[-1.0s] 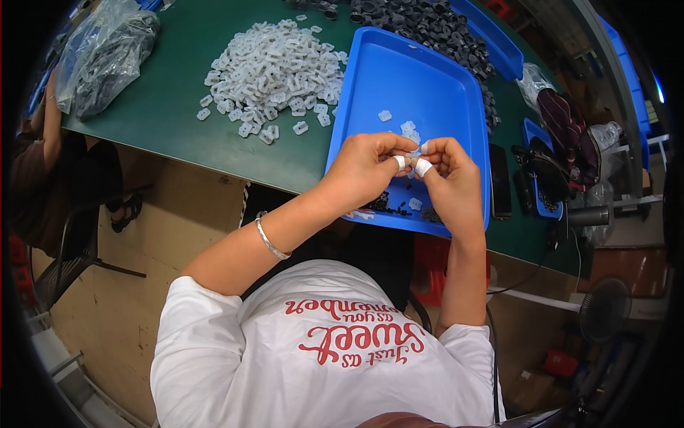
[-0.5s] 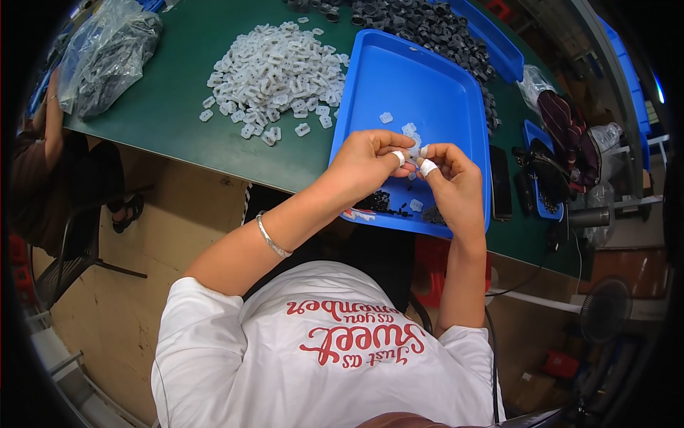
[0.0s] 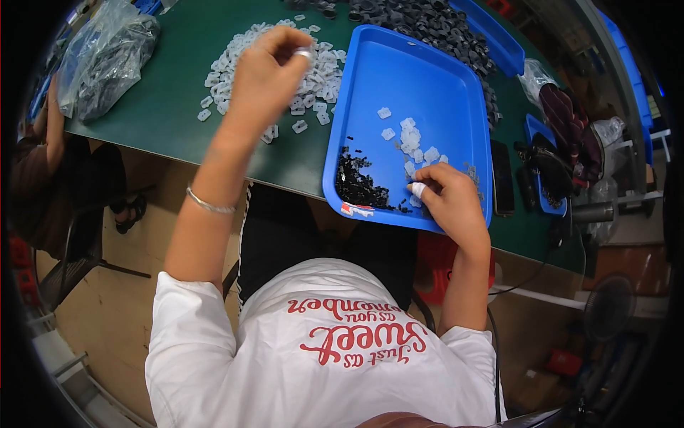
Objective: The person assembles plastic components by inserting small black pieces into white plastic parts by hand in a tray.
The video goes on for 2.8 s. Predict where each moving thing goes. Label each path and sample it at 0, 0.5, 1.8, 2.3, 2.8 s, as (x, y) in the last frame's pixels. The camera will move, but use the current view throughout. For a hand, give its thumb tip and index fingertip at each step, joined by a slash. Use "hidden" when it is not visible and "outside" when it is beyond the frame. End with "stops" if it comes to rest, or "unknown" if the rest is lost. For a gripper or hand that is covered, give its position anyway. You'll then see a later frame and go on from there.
left hand: (307, 57)/(312, 49) (402, 164)/(416, 156) (407, 165)/(408, 156) stops
right hand: (419, 189)/(420, 180) (428, 184)/(426, 178) (437, 166)/(435, 163) (427, 167)/(428, 166) (433, 165)/(433, 160)

